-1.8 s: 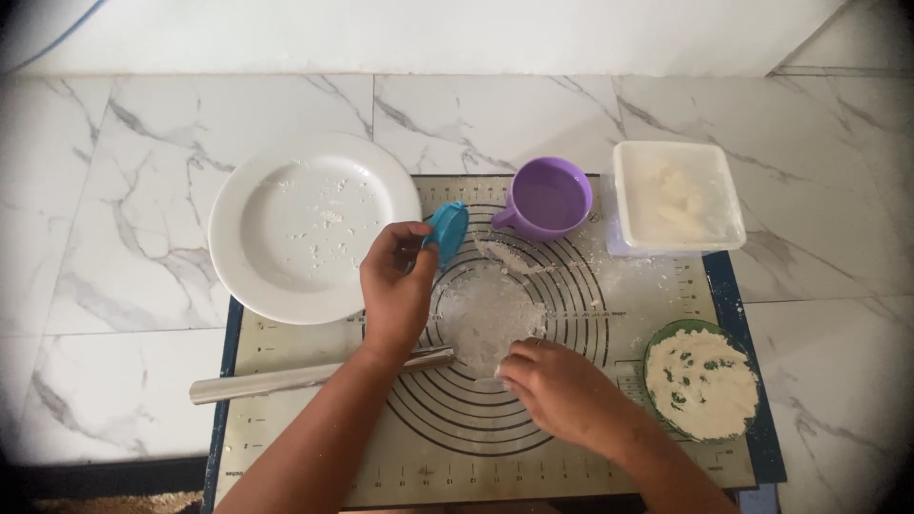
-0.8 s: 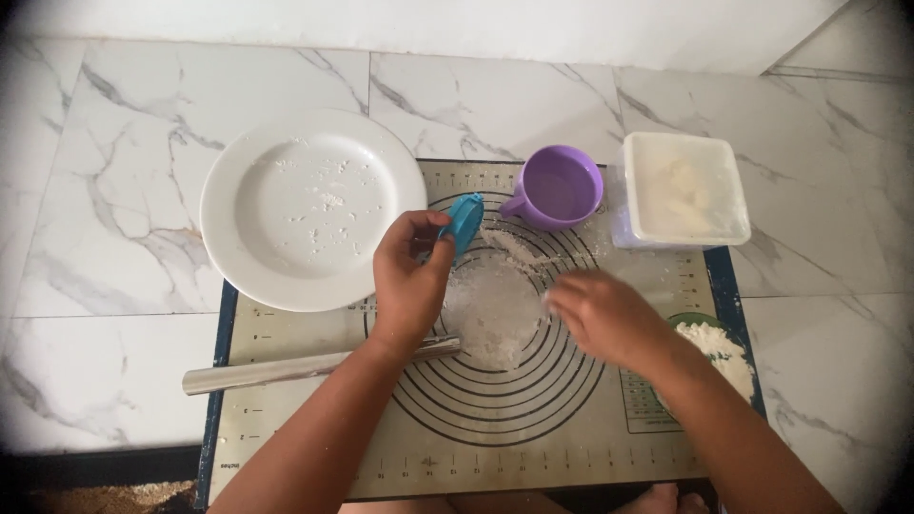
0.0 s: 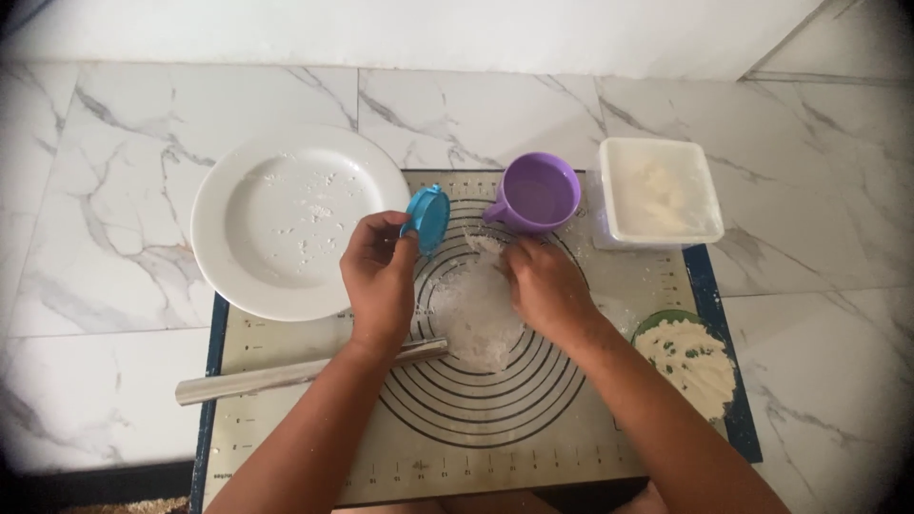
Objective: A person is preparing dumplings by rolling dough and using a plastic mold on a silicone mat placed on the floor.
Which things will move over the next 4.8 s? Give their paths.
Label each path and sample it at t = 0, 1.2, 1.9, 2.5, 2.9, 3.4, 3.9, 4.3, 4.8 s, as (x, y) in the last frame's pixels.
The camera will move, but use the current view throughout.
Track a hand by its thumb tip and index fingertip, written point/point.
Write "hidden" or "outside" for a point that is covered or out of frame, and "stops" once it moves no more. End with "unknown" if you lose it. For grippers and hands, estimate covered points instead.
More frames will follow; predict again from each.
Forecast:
clear plastic knife: hidden (538, 283) (594, 354) (562, 326) (568, 311) (539, 334) (505, 330) (551, 320) (502, 265)
right hand: (513, 267)/(507, 263) (545, 285)/(534, 283) (594, 303)/(608, 304) (559, 273)/(563, 272) (574, 254)/(576, 259) (532, 272)/(533, 271) (515, 279)/(526, 278) (537, 272)/(539, 266) (521, 260)/(507, 248)

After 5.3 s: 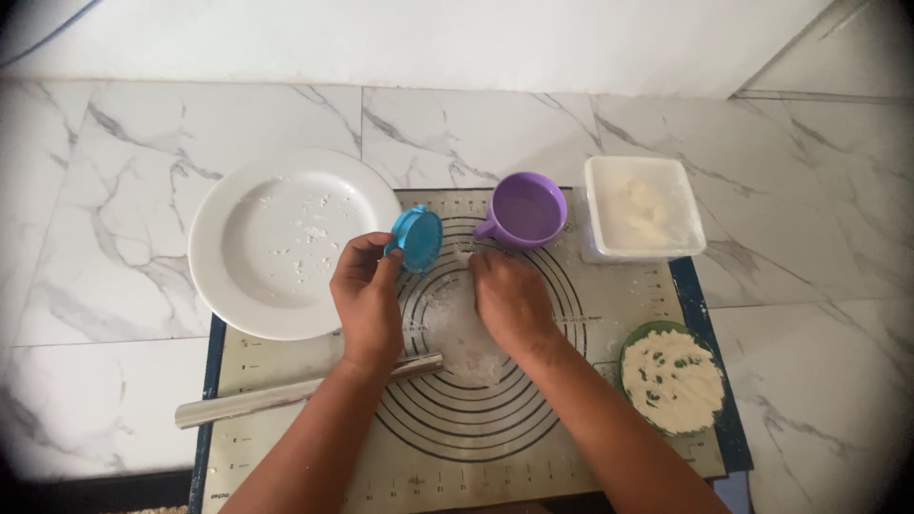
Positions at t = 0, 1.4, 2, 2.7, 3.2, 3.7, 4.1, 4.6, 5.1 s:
blue plastic dumpling mold: (417, 237) (417, 240) (419, 242) (424, 240) (445, 237) (450, 238) (421, 221) (404, 222) (393, 220)
clear plastic knife: hidden hidden hidden hidden (516, 283) (542, 274) hidden hidden hidden
left hand: (399, 254)/(394, 239) (399, 255)/(394, 241) (400, 255)/(396, 241) (403, 256)/(399, 240) (425, 273)/(423, 254) (434, 274)/(448, 259) (414, 262)/(415, 246) (400, 257)/(394, 246) (387, 250)/(379, 242)
right hand: (485, 273)/(479, 267) (503, 294)/(500, 296) (487, 277)/(484, 284) (511, 295)/(508, 296) (508, 287)/(506, 285) (520, 280)/(518, 276) (477, 320)/(468, 317) (497, 282)/(495, 280) (505, 290)/(509, 290)

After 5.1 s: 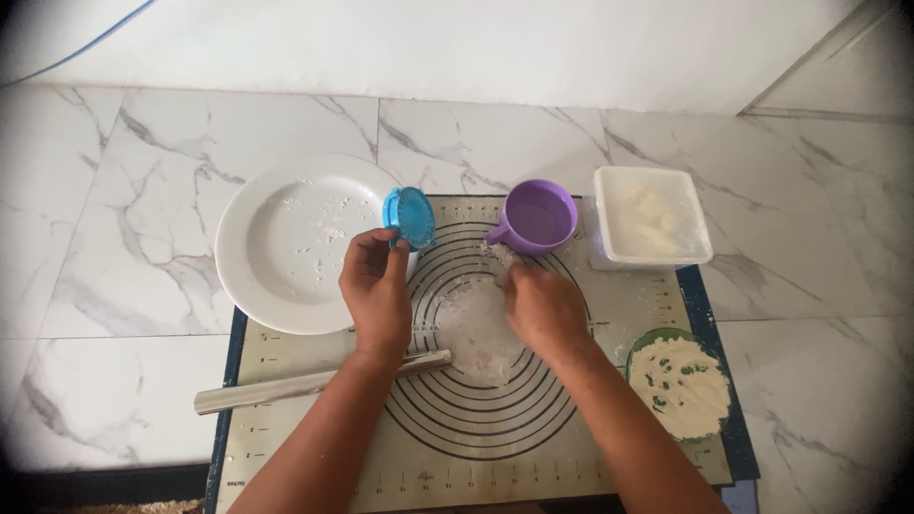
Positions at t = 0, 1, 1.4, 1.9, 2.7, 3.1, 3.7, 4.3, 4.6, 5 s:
blue plastic dumpling mold: (410, 218) (444, 297) (450, 305) (459, 304) (474, 301) stops
translucent white square lid: (651, 214) (651, 214) (651, 214) (637, 202) (646, 240) (586, 311) (588, 315) (615, 246) (610, 232) (642, 238)
translucent square dough container: (646, 230) (646, 230) (646, 230) (646, 230) (646, 230) (646, 230) (620, 212) (712, 179) (683, 204) (642, 212)
left hand: (403, 246)/(396, 238) (421, 269)/(440, 266) (411, 275)/(420, 279) (432, 273)/(440, 262) (526, 306)/(546, 296) (512, 313)/(533, 307) (533, 296)/(543, 305) (594, 226)/(573, 228) (591, 215)/(562, 198) (591, 276)/(593, 237)
right hand: (515, 289)/(518, 289) (547, 343)/(553, 323) (585, 260)/(595, 213) (594, 233)/(598, 208) (639, 293)/(658, 249) (570, 391)/(573, 337) (676, 239)/(661, 237) (786, 211)/(773, 201) (758, 233)/(745, 222) (708, 234)/(698, 224)

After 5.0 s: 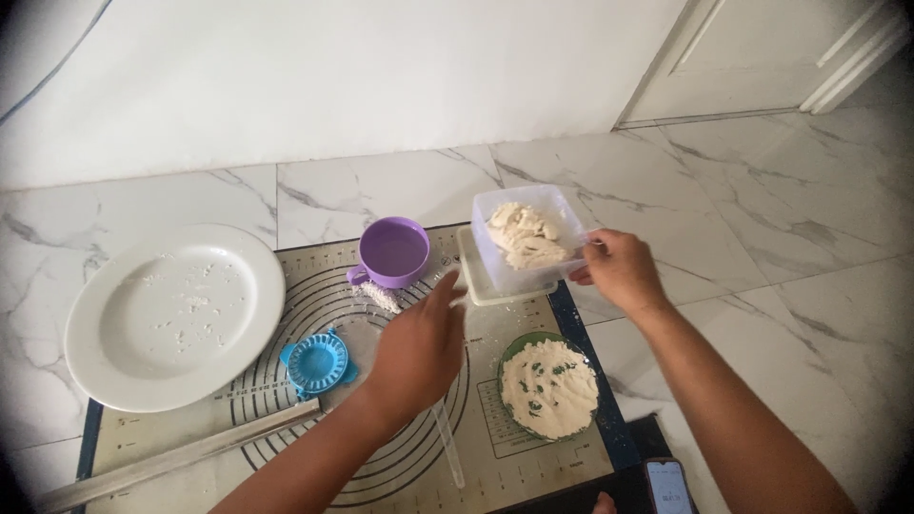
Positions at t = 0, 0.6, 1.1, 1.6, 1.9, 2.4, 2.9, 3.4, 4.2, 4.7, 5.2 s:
translucent square dough container: (530, 237) (518, 246) (502, 247) stops
small lump of dough: hidden hidden hidden hidden hidden hidden hidden (525, 232) (531, 228) (546, 215) (416, 346)
left hand: (452, 312)/(454, 272) (323, 339)/(316, 310) (320, 347)/(320, 319) (323, 346)/(322, 321) (325, 346)/(324, 325) (327, 345)/(327, 323) (325, 348)/(328, 327) (324, 347)/(329, 327) (322, 346)/(325, 327) (314, 344)/(319, 324) (302, 334)/(310, 312)
right hand: (589, 250)/(585, 241) (585, 268)/(576, 259) (508, 267)/(514, 221) (512, 287)/(557, 235) (515, 279)/(554, 236) (511, 276)/(553, 232) (502, 257)/(509, 227) (517, 235)/(530, 218) (520, 224)/(539, 211) (543, 185)/(554, 186) (403, 308)/(413, 318)

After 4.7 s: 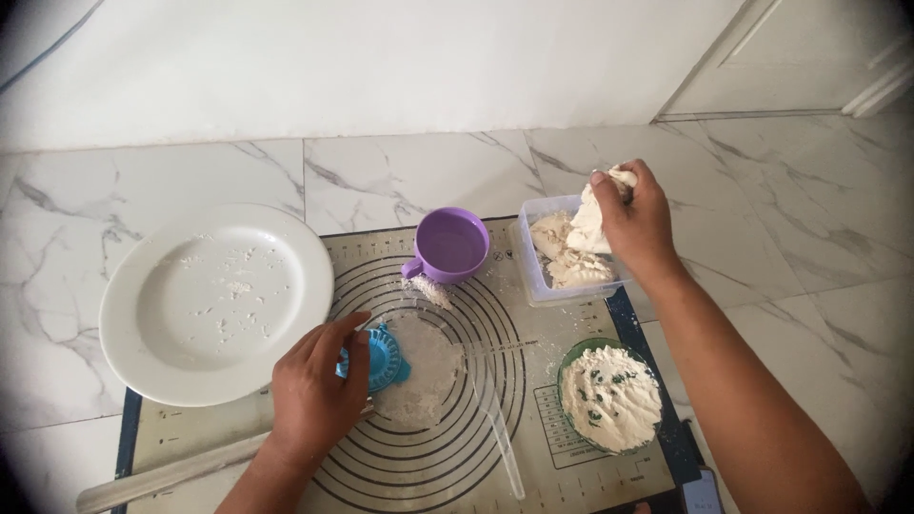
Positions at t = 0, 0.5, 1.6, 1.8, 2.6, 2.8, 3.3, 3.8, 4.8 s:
small lump of dough: (597, 213) (461, 344) (425, 373) (420, 375) (458, 340) (444, 360) hidden hidden (442, 343)
left hand: (357, 339)/(363, 318) (345, 328)/(354, 305) (349, 333)/(359, 308) (350, 334)/(360, 310) (345, 329)/(356, 307) (341, 329)/(352, 307) (347, 332)/(358, 309) (346, 327)/(356, 308) (343, 326)/(354, 307)
right hand: (599, 181)/(607, 182) (450, 304)/(457, 314) (403, 398)/(424, 359) (406, 389)/(429, 364) (444, 306)/(455, 314) (428, 338)/(454, 325) (420, 400)/(410, 338) (407, 365)/(425, 359) (435, 363)/(436, 320)

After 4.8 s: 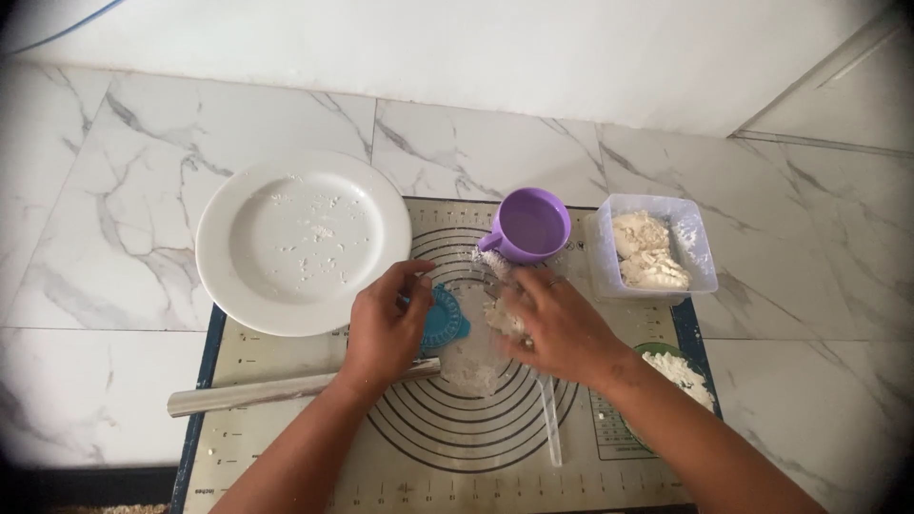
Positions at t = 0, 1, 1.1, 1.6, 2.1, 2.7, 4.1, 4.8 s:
small lump of dough: (507, 316) (516, 337) (507, 341) (514, 343) hidden hidden (532, 321) (556, 339)
right hand: (499, 333)/(503, 293) (509, 321)/(518, 325) (501, 334)/(511, 333) (508, 319)/(519, 324) (482, 317)/(497, 316) (471, 348)/(484, 307) (528, 332)/(528, 286) (493, 321)/(513, 318)

